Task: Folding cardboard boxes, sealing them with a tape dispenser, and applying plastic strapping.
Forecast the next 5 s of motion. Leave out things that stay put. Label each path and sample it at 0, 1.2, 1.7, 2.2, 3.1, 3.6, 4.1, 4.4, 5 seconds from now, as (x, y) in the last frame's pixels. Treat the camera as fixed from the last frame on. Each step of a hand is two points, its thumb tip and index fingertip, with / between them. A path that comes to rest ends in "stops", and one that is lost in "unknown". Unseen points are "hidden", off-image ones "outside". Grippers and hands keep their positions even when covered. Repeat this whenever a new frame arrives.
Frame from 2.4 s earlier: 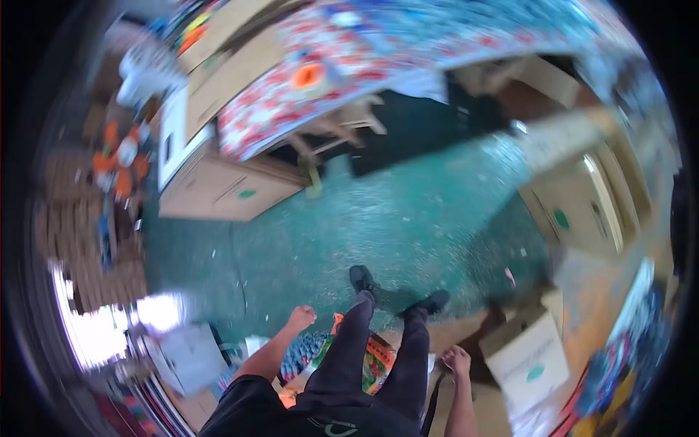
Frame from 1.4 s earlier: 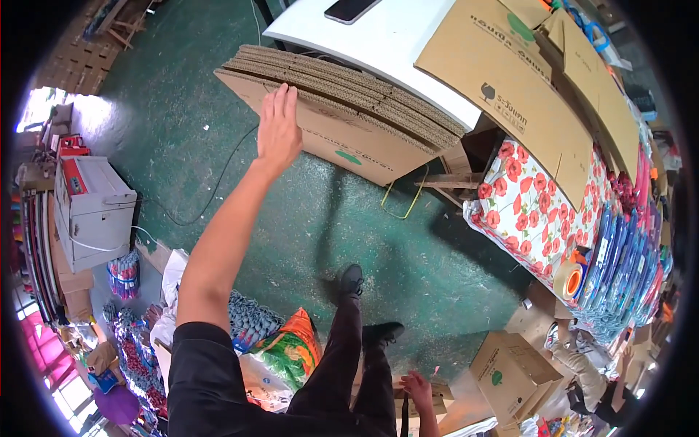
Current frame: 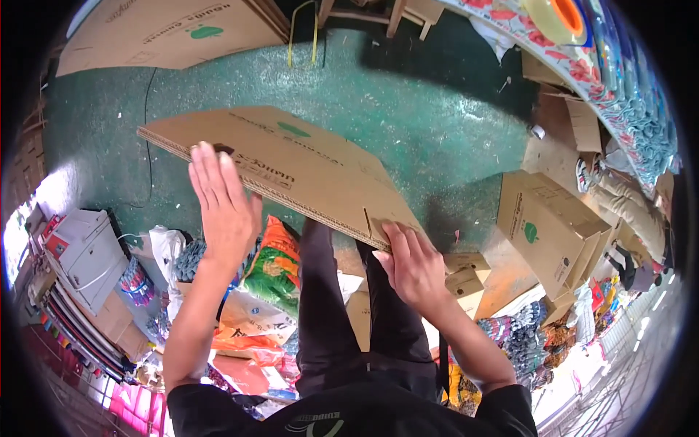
cardboard box folded from a flat blank: (295, 169) (358, 204) (388, 201) (377, 191) (377, 176) (410, 184) (388, 181) (372, 184) (350, 178)
left hand: (253, 194)/(238, 158) (231, 200)/(224, 191) (299, 178)/(289, 142) (330, 229)/(337, 193) (329, 212)/(338, 186) (301, 167)/(290, 132) (304, 172)/(281, 139) (313, 172)/(278, 132) (343, 224)/(326, 171)
right hand: (383, 249)/(388, 223) (479, 228)/(483, 215) (413, 224)/(434, 213) (372, 246)/(391, 224) (392, 239)/(415, 203) (419, 238)/(448, 223) (417, 227)/(452, 214) (420, 228)/(452, 219) (404, 182)/(434, 139)

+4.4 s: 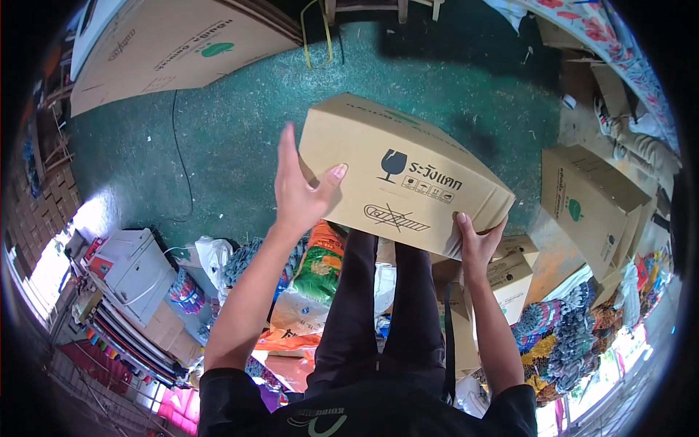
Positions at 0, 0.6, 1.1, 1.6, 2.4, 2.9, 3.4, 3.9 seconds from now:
cardboard box folded from a flat blank: (402, 175) (382, 173) (384, 175) (378, 184) (403, 161) (382, 168) (362, 160) (359, 160)
blue and orange tape dispenser: outside outside outside outside outside (480, 52) (243, 146) (315, 139)
left hand: (342, 168)/(301, 132) (381, 218)/(357, 165) (385, 215)/(363, 165) (389, 213)/(370, 161) (386, 212)/(366, 160) (394, 214)/(375, 164) (412, 204)/(392, 154) (418, 197)/(401, 149)
right hand: (460, 215)/(493, 202) (438, 168)/(462, 120) (402, 209)/(426, 137) (304, 138)/(317, 106) unknown

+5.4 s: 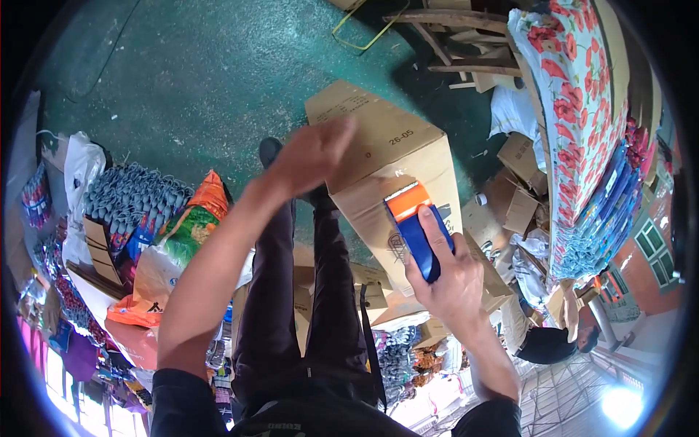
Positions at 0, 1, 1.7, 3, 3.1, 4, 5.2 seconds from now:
cardboard box folded from a flat blank: (388, 175) (367, 200) (369, 212) (385, 223) (387, 222) (392, 223) (398, 229)
blue and orange tape dispenser: (417, 235) (434, 305) (450, 305) (489, 303) (494, 303) (465, 307) (463, 318)
left hand: (355, 132)/(357, 146) (352, 155)/(334, 128) (347, 252)/(355, 233) (406, 269)/(427, 240) (407, 270)/(427, 240) (409, 265)/(433, 237) (432, 341)/(435, 314)
right hand: (413, 259)/(429, 207) (418, 316)/(431, 291) (450, 302)/(455, 287) (503, 312)/(500, 284) (509, 306)/(509, 284) (460, 311)/(470, 290) (477, 315)/(477, 290)

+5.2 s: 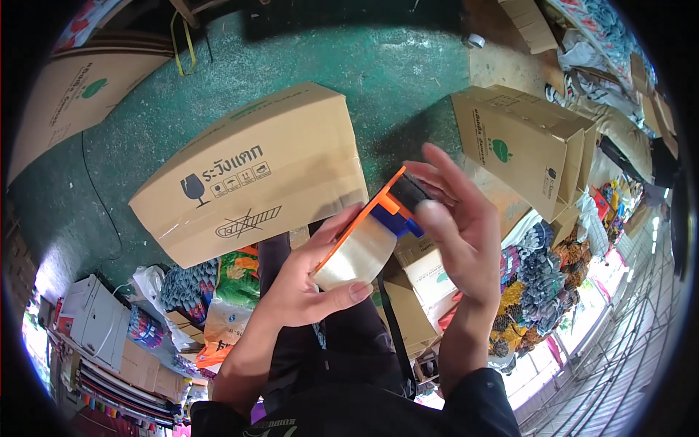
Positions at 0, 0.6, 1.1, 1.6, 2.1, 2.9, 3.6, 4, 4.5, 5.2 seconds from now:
cardboard box folded from a flat blank: (253, 173) (253, 173) (253, 173) (254, 164) (251, 163) (290, 174) (284, 172) (282, 166) (260, 158) (241, 166)
blue and orange tape dispenser: (366, 235) (373, 217) (389, 198) (405, 132) (389, 193) (396, 227) (395, 159) (409, 177) (409, 224) (387, 136)
left hand: (369, 295)/(370, 241) (356, 280)/(362, 224) (349, 229)/(342, 193) (341, 207)/(314, 161) (341, 204)/(316, 155) (361, 113)/(358, 77) (344, 100)/(338, 98) (338, 93)/(329, 99) (291, 109)/(285, 76) (160, 235)/(164, 247)
right hand: (425, 207)/(432, 151) (467, 151)/(411, 156) (379, 230)/(390, 181) (420, 137)/(465, 87) (380, 217)/(396, 163) (395, 238)/(391, 222) (401, 172)/(373, 148) (408, 195)/(390, 171) (408, 237)/(397, 226) (382, 153)/(384, 137)

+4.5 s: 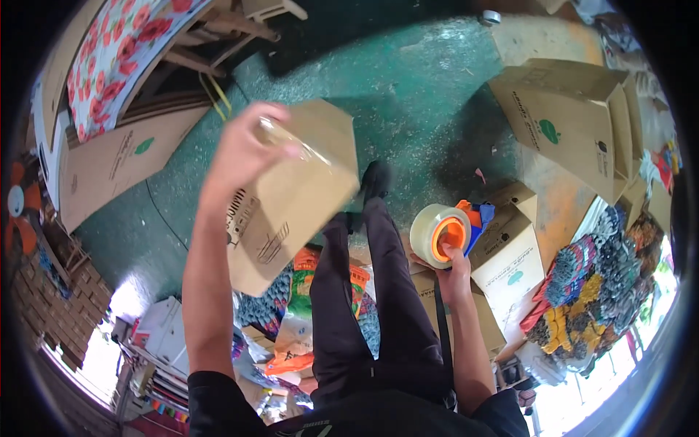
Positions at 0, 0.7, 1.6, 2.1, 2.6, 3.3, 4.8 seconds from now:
cardboard box folded from a flat blank: (289, 191) (294, 195) (300, 194) (288, 200) (284, 197) (280, 189) (417, 267)
blue and orange tape dispenser: (449, 232) (354, 162) (310, 203) (379, 238) (401, 181) (421, 175) (453, 420)
left hand: (296, 148)/(285, 120) (222, 262)/(227, 272) (333, 220)/(291, 187) (299, 213)/(269, 189) (310, 128)/(311, 106) (303, 119)/(303, 119) (381, 377)/(386, 336)
right hand: (447, 246)/(438, 234) (379, 171)/(384, 153) (349, 220)/(359, 172) (382, 251)/(406, 220) (412, 194)/(380, 182) (422, 189)/(402, 175) (440, 416)/(440, 401)

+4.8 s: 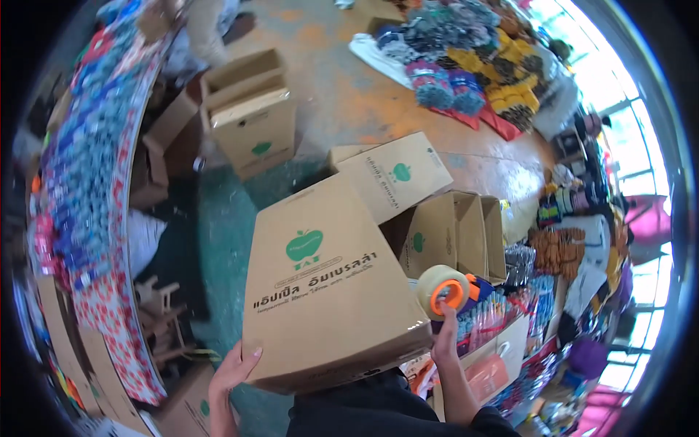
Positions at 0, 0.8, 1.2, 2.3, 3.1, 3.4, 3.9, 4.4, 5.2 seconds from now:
cardboard box folded from a flat blank: (328, 284) (403, 164) (403, 164) (403, 164) (403, 164) (403, 164) hidden hidden hidden
blue and orange tape dispenser: (450, 293) (372, 278) (266, 254) (110, 330) (110, 330) (110, 330) (110, 330) (110, 330) hidden
open cardboard box with apple logo: (253, 131) (253, 131) (253, 131) (253, 131) (253, 131) (266, 131) (253, 159) (213, 275) (255, 317)
left hand: (259, 351)/(259, 336) (254, 313)/(251, 318) (283, 410)/(289, 410) (235, 366)/(238, 361) (200, 133)/(201, 139) (216, 130)/(213, 137) (214, 198)/(215, 203) (218, 367)/(219, 368) (255, 358)/(243, 366)
right hand: (445, 305)/(433, 300) (378, 282)/(362, 287) (280, 257)/(286, 254) (191, 293)/(194, 291) (287, 95)/(297, 79) (304, 99)/(314, 101) (300, 121)/(303, 120) (223, 182)/(226, 184) (219, 278)/(223, 274)

